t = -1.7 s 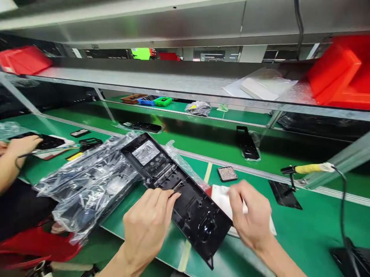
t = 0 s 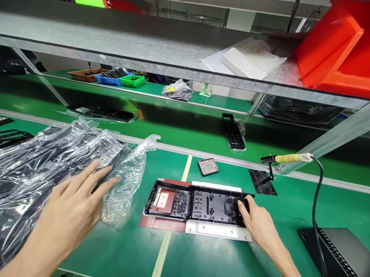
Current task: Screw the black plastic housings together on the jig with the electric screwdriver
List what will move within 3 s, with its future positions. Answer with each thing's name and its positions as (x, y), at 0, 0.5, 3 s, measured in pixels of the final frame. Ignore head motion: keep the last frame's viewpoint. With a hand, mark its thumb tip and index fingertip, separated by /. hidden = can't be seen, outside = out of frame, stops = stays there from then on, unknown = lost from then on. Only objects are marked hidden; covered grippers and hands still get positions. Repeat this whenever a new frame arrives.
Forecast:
left hand: (107, 197)/(126, 181) (190, 236)/(195, 211) (231, 213)/(231, 216)
right hand: (241, 202)/(243, 203) (232, 206)/(238, 207) unknown

